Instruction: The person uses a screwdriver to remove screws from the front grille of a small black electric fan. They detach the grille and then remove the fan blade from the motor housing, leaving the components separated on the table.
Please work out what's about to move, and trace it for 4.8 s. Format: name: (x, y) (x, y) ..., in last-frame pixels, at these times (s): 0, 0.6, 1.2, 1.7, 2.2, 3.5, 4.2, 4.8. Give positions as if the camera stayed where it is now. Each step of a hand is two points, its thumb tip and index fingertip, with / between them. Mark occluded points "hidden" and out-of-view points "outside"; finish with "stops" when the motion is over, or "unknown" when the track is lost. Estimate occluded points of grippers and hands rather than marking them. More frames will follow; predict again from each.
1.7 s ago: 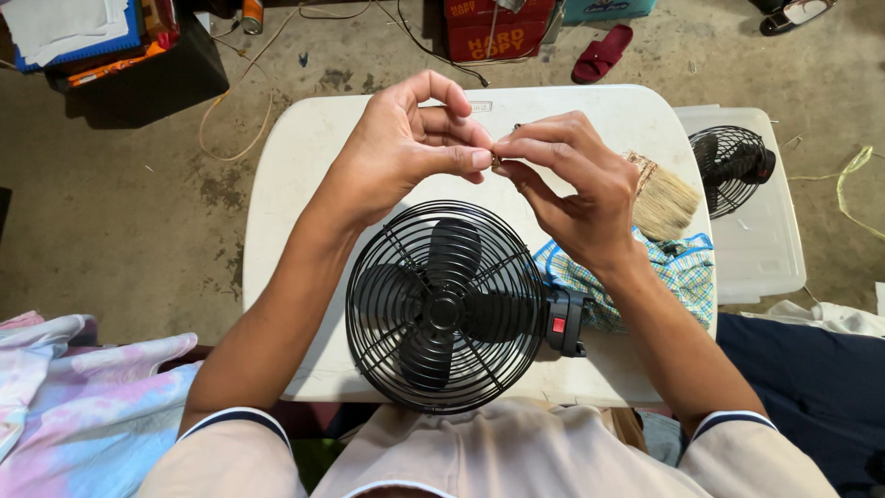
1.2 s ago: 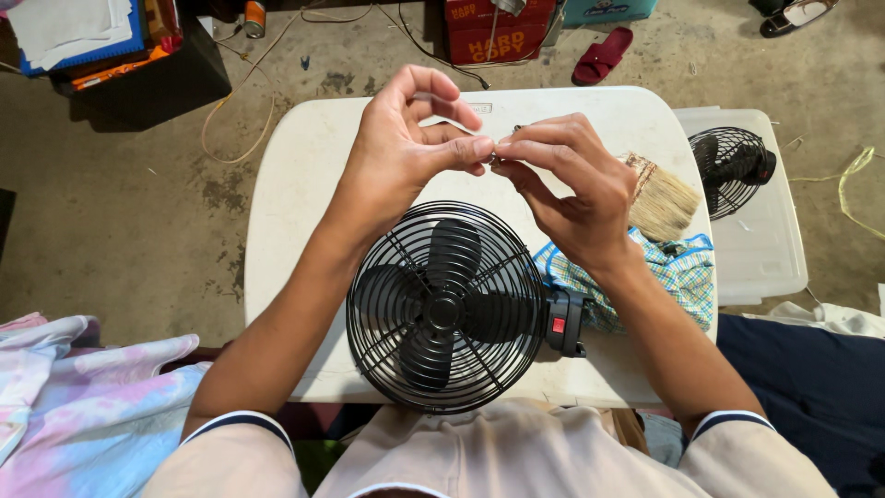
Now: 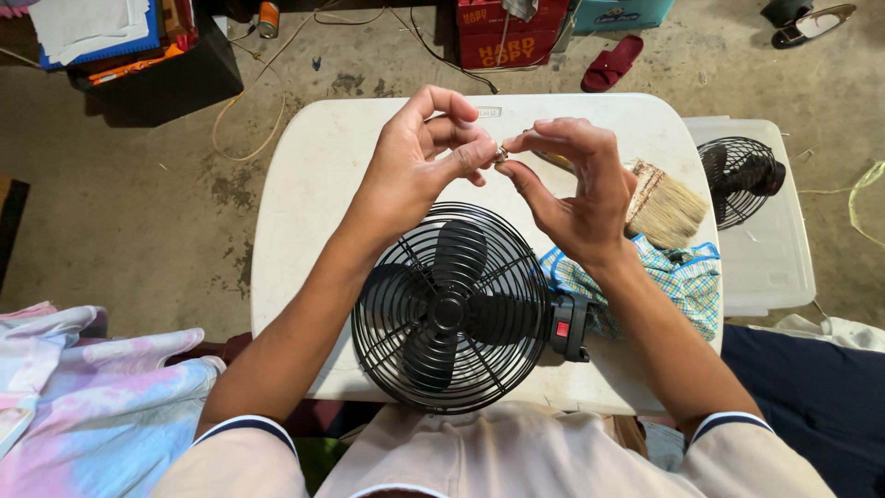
small black electric fan: (454, 311) (454, 311) (454, 311) (466, 294) (440, 323) (499, 224) (480, 227) (474, 233)
round black wire front grille: (448, 311) (448, 311) (448, 311) (462, 292) (433, 324) (501, 201) (481, 209) (475, 215)
small metal clip with screw: (501, 155) (501, 158) (487, 170) (461, 162) (461, 162) hidden hidden hidden
left hand: (489, 144)/(472, 116) (486, 145)/(463, 123) (383, 208)/(375, 188) (343, 271)/(362, 246) (379, 313)/(400, 263) (411, 197)/(416, 196) (418, 233)/(419, 211) (410, 225)/(413, 215)
right hand: (502, 168)/(547, 125) (503, 169)/(549, 129) (498, 173)/(497, 163) (556, 234)/(557, 209) (532, 260)/(539, 229) (594, 177)/(561, 181) (591, 195)/(557, 196) (590, 200)/(562, 202)

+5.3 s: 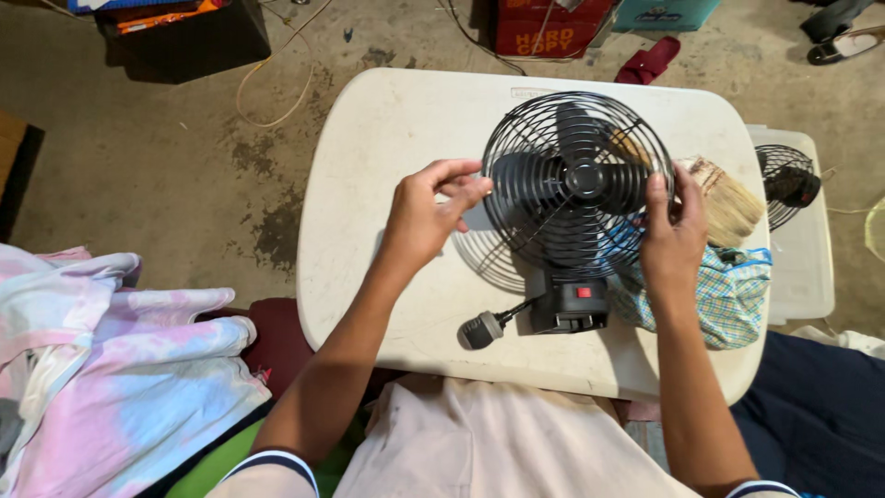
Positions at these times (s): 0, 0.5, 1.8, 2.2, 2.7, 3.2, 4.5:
small black electric fan: (575, 198) (565, 204) (584, 220) (586, 220) (587, 224) (576, 229) (587, 233)
round black wire front grille: (582, 180) (570, 188) (599, 201) (602, 200) (609, 203) (600, 208) (618, 214)
stubby black and gray screwdriver: (487, 326) (487, 326) (487, 326) (487, 326) (487, 326) (487, 326) (491, 304)
small metal clip with screw: hidden hidden (506, 222) (514, 227) hidden hidden (581, 232)
left hand: (487, 184)/(477, 168) (472, 186)/(468, 181) (492, 168)/(503, 155) (502, 170)/(514, 152) (509, 181)/(529, 155) (516, 185)/(532, 151) (524, 332)/(514, 290)
right hand: (656, 178)/(665, 162) (650, 172)/(662, 171) (515, 127)/(530, 129) (510, 113)/(524, 134) (498, 108)/(523, 140) (499, 94)/(522, 142) (579, 60)/(563, 131)

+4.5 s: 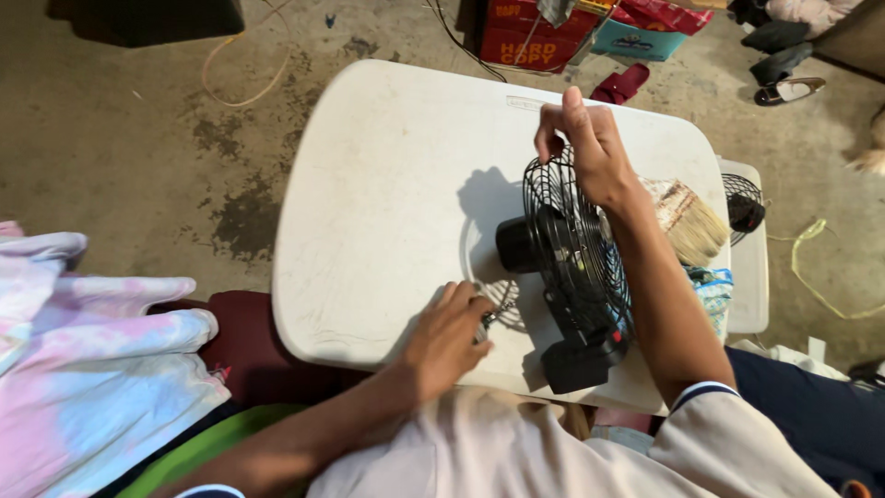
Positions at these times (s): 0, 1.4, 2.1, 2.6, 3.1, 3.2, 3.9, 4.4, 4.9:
small black electric fan: (567, 256) (553, 268) (545, 262) (553, 259) (557, 252) (560, 248) (581, 240) (562, 253) (562, 253)
round black wire front grille: (597, 241) (581, 256) (572, 250) (581, 245) (590, 238) (595, 237) (598, 225) (580, 255) (578, 279)
stubby black and gray screwdriver: (481, 324) hidden (413, 204) (415, 213) (417, 223) stops
small metal clip with screw: (561, 255) (523, 269) (522, 263) hidden hidden hidden hidden hidden hidden
left hand: (494, 347)/(487, 304) (514, 183)/(507, 190) (429, 203)/(426, 199) (497, 179)/(488, 163) (584, 201)/(513, 186) (588, 194)/(520, 184) (568, 202)/(533, 211) (544, 292)/(514, 278) (502, 289)/(491, 277)
right hand: (578, 91)/(551, 155) (578, 106)/(548, 160) (574, 106)/(540, 164) (590, 110)/(556, 155) (618, 236)/(605, 244) (616, 238)/(608, 238) (650, 217)/(637, 230) (685, 232)/(648, 254) (602, 277)/(597, 235)

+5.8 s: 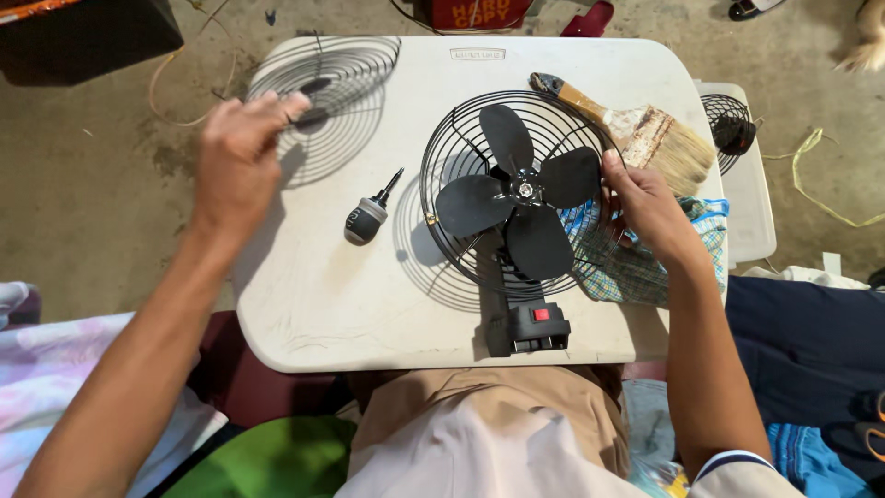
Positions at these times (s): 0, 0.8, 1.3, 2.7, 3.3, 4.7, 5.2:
small black electric fan: (523, 201) (510, 199) (501, 200) (502, 199) (503, 195) (509, 192) (517, 189)
round black wire front grille: (318, 91) (344, 114) stops
left hand: (271, 130)/(305, 101) (425, 242)/(413, 200) (423, 231)/(425, 214) (436, 237)/(433, 199) (420, 214)/(425, 188) (423, 227)/(435, 205) (431, 218)/(441, 195)
right hand: (610, 154)/(599, 200) (602, 150)/(607, 142) (442, 240)/(430, 210) (450, 227)/(449, 208) (435, 212)/(434, 193) (439, 238)/(406, 182) (442, 210)/(435, 169)

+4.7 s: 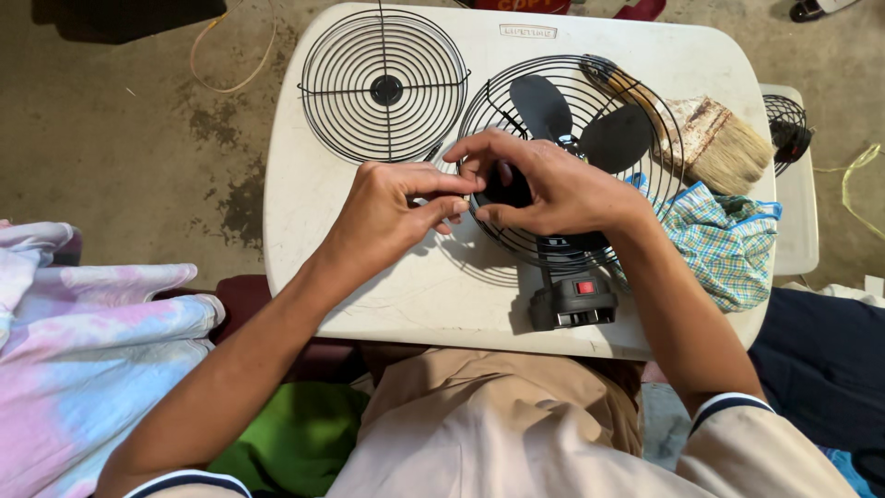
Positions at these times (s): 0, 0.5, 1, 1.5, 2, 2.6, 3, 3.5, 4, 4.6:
small black electric fan: (570, 169) (577, 167) (583, 163) (591, 167) (604, 162) (594, 150) (597, 150) (586, 156) stops
small metal clip with screw: (470, 196) (474, 185) (478, 183) (478, 185) hidden hidden hidden hidden (564, 46) (564, 46)
left hand: (465, 203)/(479, 181) (475, 193)/(487, 171) (474, 191)/(492, 169) (471, 194)/(479, 173) (480, 189)/(486, 184) (495, 201)/(508, 210) (509, 204)/(515, 197) (562, 7)/outside (540, 38)/(546, 30) (280, 128)/(280, 145)
right hand: (480, 216)/(452, 154) (485, 187)/(483, 143) (493, 185)/(489, 149) (492, 192)/(496, 150) (511, 233)/(526, 179) (525, 250)/(515, 216) (531, 237)/(529, 217) (530, 283)/(507, 241) (536, 309)/(543, 273) (767, 183)/(723, 218)

